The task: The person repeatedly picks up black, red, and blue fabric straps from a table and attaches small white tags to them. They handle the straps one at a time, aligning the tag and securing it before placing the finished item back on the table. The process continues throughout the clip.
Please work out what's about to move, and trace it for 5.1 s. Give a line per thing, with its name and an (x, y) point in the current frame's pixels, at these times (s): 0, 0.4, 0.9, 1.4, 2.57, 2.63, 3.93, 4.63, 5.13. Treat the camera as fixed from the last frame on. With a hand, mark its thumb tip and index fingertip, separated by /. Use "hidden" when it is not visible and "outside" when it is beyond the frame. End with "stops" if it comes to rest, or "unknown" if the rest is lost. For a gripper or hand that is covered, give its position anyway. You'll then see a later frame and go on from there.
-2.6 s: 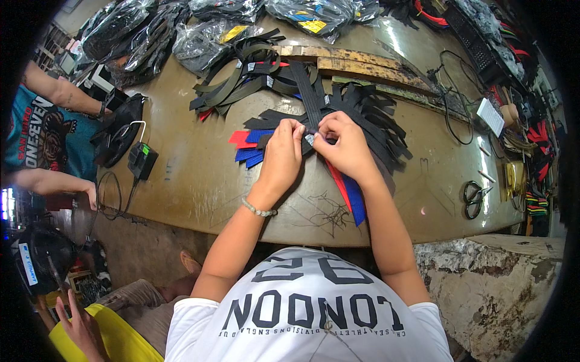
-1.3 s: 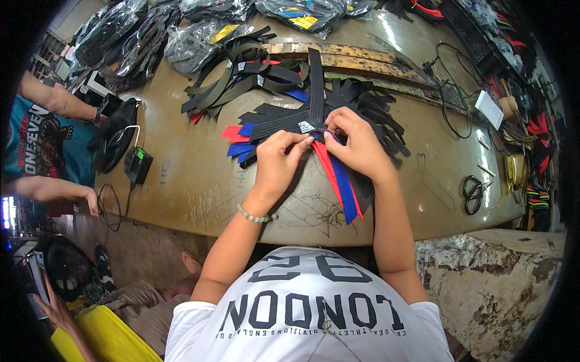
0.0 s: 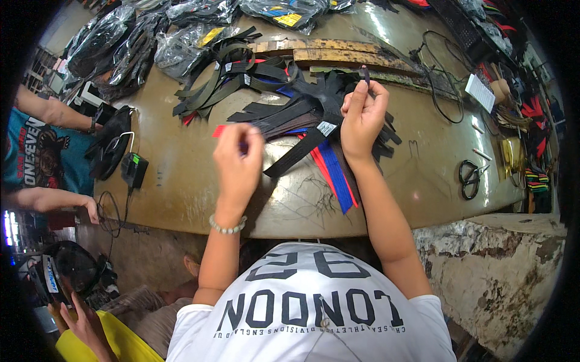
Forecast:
small dark smoldering stick: (366, 75) (344, 74) (340, 60) hidden (357, 91) (357, 92) (326, 102) (315, 115) (325, 101)
black Y-shaped strap with white tag: (328, 125) (328, 125) (328, 125) (311, 131) (225, 11) (226, 33) (227, 52) stops
black Y-shaped strap with white tag: hidden hidden hidden hidden (316, 98) (316, 98) (315, 111) (309, 116) (314, 109)
left hand: (253, 134)/(251, 138) (343, 220)/(333, 197) (394, 273)/(409, 266) (307, 141)/(312, 135) (181, 12)/(186, 5) (207, 24)/(208, 17) (312, 122)/(302, 112) (300, 113)/(299, 116) (317, 185)/(309, 181)
right hand: (360, 86)/(358, 86) (340, 81)/(345, 83) (338, 67)/(340, 68) (374, 58)/(358, 62) (359, 98)/(355, 101) (357, 99)/(354, 102) (325, 107)/(327, 109) (317, 120)/(322, 118) (326, 106)/(326, 109)

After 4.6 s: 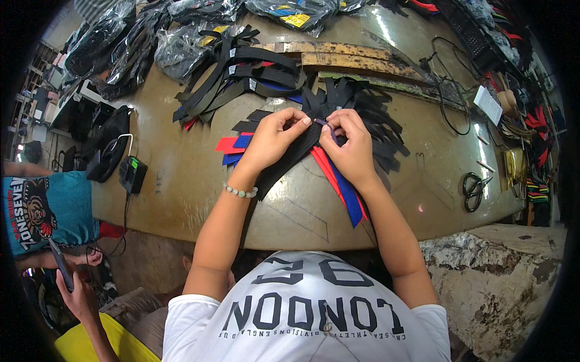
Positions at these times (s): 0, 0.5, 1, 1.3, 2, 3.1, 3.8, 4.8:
small dark smoldering stick: (324, 124) (334, 109) (413, 94) (353, 99) (321, 129) (317, 135) (341, 123) (338, 127)
black Y-shaped strap with white tag: (316, 125) (323, 117) (315, 112) (316, 123) (315, 127) (314, 128) (324, 124) (322, 125)
left hand: (308, 122)/(306, 124) (324, 199)/(316, 194) (302, 124)/(301, 111) (309, 132)/(305, 125) (305, 134)/(301, 138) (306, 137)/(300, 134) (248, 107)/(248, 112) (322, 143)/(319, 137)
right hand: (326, 130)/(330, 127) (335, 114)/(335, 118) (418, 102)/(407, 102) (355, 111)/(352, 109) (324, 133)/(328, 135) (318, 141)/(326, 140) (347, 129)/(350, 132) (344, 136)/(349, 137)

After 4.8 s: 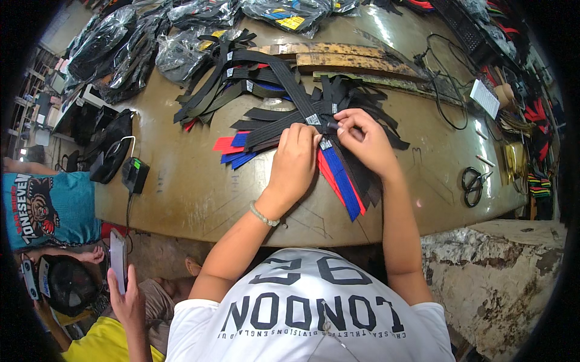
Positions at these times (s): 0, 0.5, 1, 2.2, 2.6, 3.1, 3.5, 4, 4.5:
small dark smoldering stick: (333, 125) (342, 111) (354, 102) hidden hidden (374, 87) (402, 88) (370, 89) (325, 115)
black Y-shaped strap with white tag: (317, 123) (317, 122) (323, 121) (341, 125) (258, 61) (227, 67) stops
black Y-shaped strap with white tag: hidden hidden hidden hidden hidden (337, 101) (337, 104) (327, 116) (319, 117)
left hand: (318, 141)/(314, 134) (324, 147)/(325, 138) (370, 214)/(383, 208) (332, 129)/(325, 125) (261, 44)/(246, 30) (265, 115)/(272, 100) (329, 114)/(319, 101) (323, 118)/(312, 111) (310, 115)/(304, 116)
right hand: (339, 133)/(344, 134) (346, 115)/(344, 119) (360, 107)/(354, 111) (406, 96)/(398, 95) (412, 94)/(404, 93) (376, 95)/(371, 91) (400, 98)/(400, 96) (381, 97)/(377, 96) (328, 120)/(334, 121)

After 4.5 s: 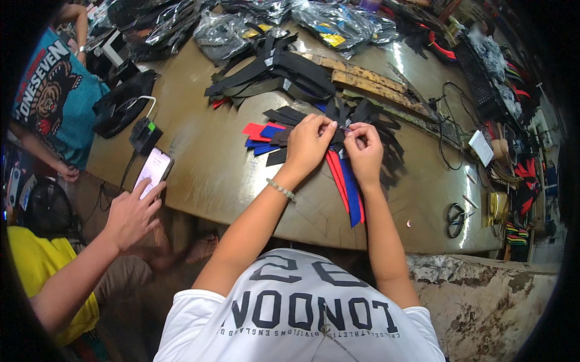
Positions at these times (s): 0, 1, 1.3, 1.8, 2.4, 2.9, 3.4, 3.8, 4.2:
small dark smoldering stick: (346, 129) (349, 139) (345, 144) (377, 124) (340, 135) (351, 133) (355, 146) stops
left hand: (335, 125)/(328, 125) (333, 146)/(333, 134) (333, 145)/(332, 134) (337, 133)/(335, 129) (329, 134)/(323, 132) (349, 157)/(339, 150) (338, 149)/(336, 145) (334, 147)/(333, 143) (335, 143)/(331, 142)
right hand: (348, 134)/(353, 136) (354, 138)/(355, 139) (350, 146)/(352, 147) (384, 133)/(379, 129) (342, 142)/(348, 143) (363, 128)/(359, 130) (357, 150)/(357, 149) (352, 151)/(354, 151) (352, 150)/(355, 150)

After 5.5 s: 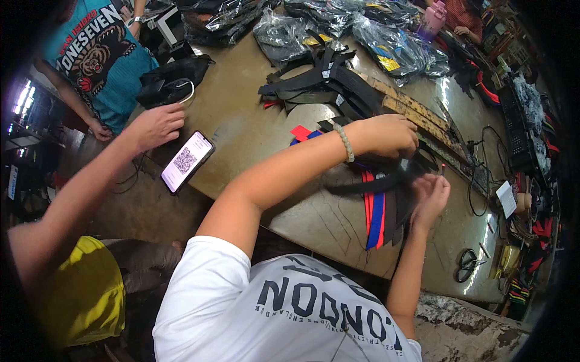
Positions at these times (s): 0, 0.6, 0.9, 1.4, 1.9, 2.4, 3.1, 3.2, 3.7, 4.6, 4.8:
small dark smoldering stick: (442, 171) (446, 173) (421, 170) (395, 161) (377, 163) (381, 161) (397, 163) (434, 162) (395, 156) (371, 165) (390, 161)
black Y-shaped strap with white tag: (407, 164) (316, 65) stops
black Y-shaped strap with white tag: hidden (393, 148) (392, 151) (381, 155) (369, 160) (371, 160) (376, 163) (378, 159) (373, 162) (365, 167) (369, 168)
left hand: (398, 149)/(411, 151) (344, 103)/(352, 87) (385, 161)/(388, 144) (377, 167)/(369, 153) (364, 157)/(357, 157) (361, 147)/(353, 151) (365, 169)/(371, 154) (365, 162)/(368, 151) (371, 168)/(361, 158) (362, 163)/(357, 164) (359, 152)/(355, 153)
right hand: (442, 178)/(436, 176) (443, 180)/(439, 177) (420, 175)/(415, 175) (396, 167)/(393, 167) (379, 171)/(382, 173) (382, 169)/(384, 171) (406, 169)/(403, 168) (436, 173)/(431, 171) (397, 162)/(391, 162) (373, 171)/(377, 173) (388, 166)/(388, 169)

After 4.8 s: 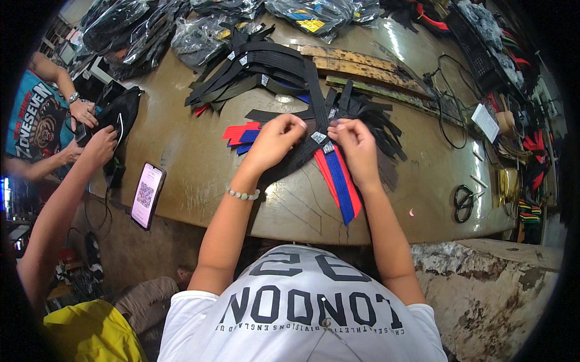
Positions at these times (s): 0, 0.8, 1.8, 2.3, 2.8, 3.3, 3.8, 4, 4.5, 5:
small dark smoldering stick: (337, 122) (338, 135) (336, 143) (339, 128) (345, 120) (370, 113) (395, 117) (380, 90) (374, 105) (411, 107)
black Y-shaped strap with white tag: (319, 137) (326, 137) (325, 141) (330, 132) (326, 137) (322, 130) (307, 107) (318, 108) (319, 75) (239, 43)
left hand: (301, 124)/(298, 127) (325, 147)/(320, 143) (316, 144)/(314, 142) (326, 150)/(325, 145) (346, 223)/(338, 220) (320, 140)/(306, 120) (305, 106)/(301, 109) (309, 107)/(307, 107) (309, 76)/(304, 77) (300, 89)/(293, 74)
right hand: (337, 128)/(338, 132) (343, 141)/(345, 141) (341, 150)/(347, 149) (344, 136)/(344, 135) (349, 128)/(347, 129) (370, 121)/(364, 122) (392, 124)/(384, 120) (373, 103)/(365, 100) (370, 116)/(372, 114) (406, 115)/(400, 115)

